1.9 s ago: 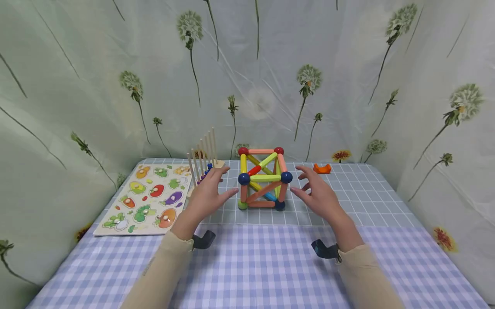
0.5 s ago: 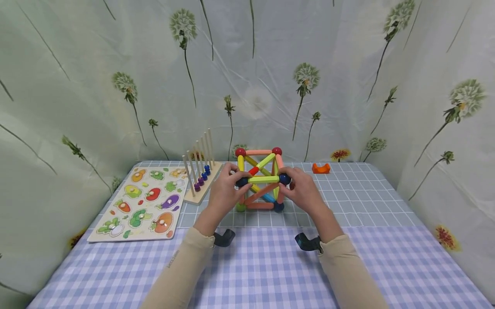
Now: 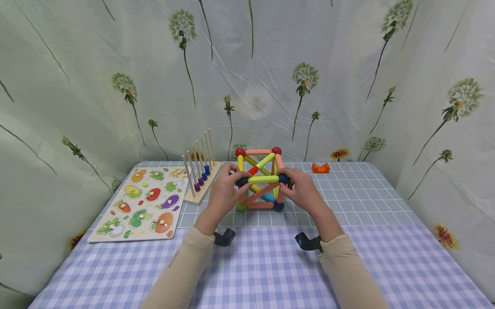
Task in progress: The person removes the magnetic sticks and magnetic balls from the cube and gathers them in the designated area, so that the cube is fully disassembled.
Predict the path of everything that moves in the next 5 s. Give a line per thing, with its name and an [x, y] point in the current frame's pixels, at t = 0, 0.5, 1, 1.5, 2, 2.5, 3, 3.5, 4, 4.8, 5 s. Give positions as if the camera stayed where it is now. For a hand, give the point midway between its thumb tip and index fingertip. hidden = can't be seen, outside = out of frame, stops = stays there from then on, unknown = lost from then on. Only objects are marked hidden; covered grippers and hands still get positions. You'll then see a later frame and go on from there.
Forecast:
dark blue magnetic ball: [284, 179] [287, 179] [286, 178] [285, 177] [287, 175] [289, 177] [318, 170] [337, 179] [337, 188] [337, 192] [334, 192]
long pink magnetic stick: [261, 193] [263, 193] [263, 192] [261, 192] [263, 192] [270, 192] [296, 180] [316, 179] [320, 188] [328, 209] [328, 209]
right hand: [276, 180] [279, 180] [278, 179] [276, 178] [278, 177] [279, 180] [307, 169] [328, 177] [331, 189] [331, 196] [328, 194]

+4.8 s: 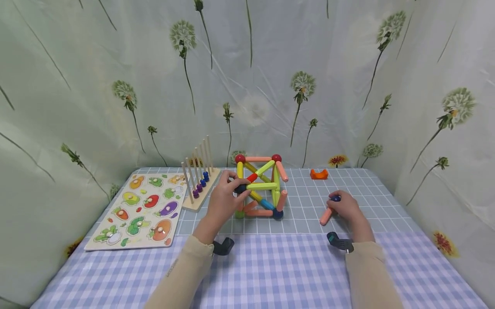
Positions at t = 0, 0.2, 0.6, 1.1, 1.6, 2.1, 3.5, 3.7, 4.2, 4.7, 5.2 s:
dark blue magnetic ball: [336, 198] [332, 198] [330, 195] [311, 182] [302, 184] stops
pink magnetic stick: [282, 201] [282, 201] [282, 201] [282, 201] [282, 201] [282, 201] [282, 201] [282, 201] [286, 203] [290, 207] [296, 211]
right hand: [330, 202] [327, 200] [325, 196] [307, 184] [299, 185] [316, 196] [297, 189] [283, 195] [286, 198] [296, 205] [299, 206]

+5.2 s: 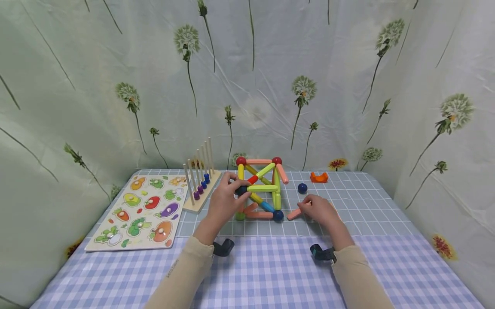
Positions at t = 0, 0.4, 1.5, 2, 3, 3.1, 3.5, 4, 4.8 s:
pink magnetic stick: [296, 213] [323, 218] [335, 216] [339, 208] [346, 215] stops
lime green magnetic stick: [263, 189] [263, 189] [263, 189] [263, 189] [263, 189] [263, 189] [263, 188] [263, 192] [302, 188]
right hand: [300, 208] [317, 207] [330, 208] [338, 208] [305, 183] [296, 184] [273, 193] [271, 198] [305, 179]

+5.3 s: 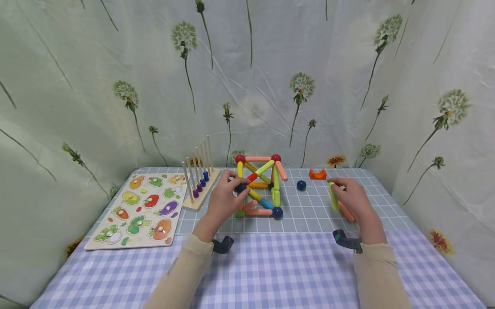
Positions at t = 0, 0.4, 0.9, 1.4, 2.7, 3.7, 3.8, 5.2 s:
lime green magnetic stick: [333, 197] [336, 205] [337, 209] [329, 211] [339, 204] [347, 214] stops
pink magnetic stick: [282, 170] [282, 170] [282, 170] [282, 170] [282, 170] [282, 170] [282, 170] [293, 189]
right hand: [330, 183] [332, 194] [335, 198] [335, 198] [335, 201] [287, 180] [284, 181] [295, 188]

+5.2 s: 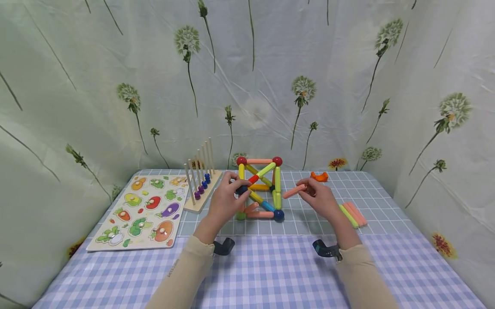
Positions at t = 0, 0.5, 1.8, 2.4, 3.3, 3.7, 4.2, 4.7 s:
pink magnetic stick: [295, 191] [307, 190] [339, 215] stops
right hand: [296, 190] [307, 188] [329, 205] [317, 195] [259, 210] [264, 208] [253, 208] [246, 221]

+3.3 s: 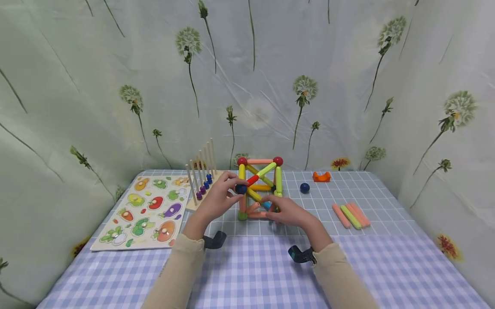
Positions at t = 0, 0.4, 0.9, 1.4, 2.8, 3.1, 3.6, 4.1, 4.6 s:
pink magnetic stick: [253, 208] [253, 208] [253, 208] [253, 217] [257, 238] [263, 250] [275, 263] [270, 252] [258, 248]
right hand: [261, 210] [265, 208] [254, 208] [247, 221] [254, 239] [253, 245] [263, 260] [267, 252] [254, 248]

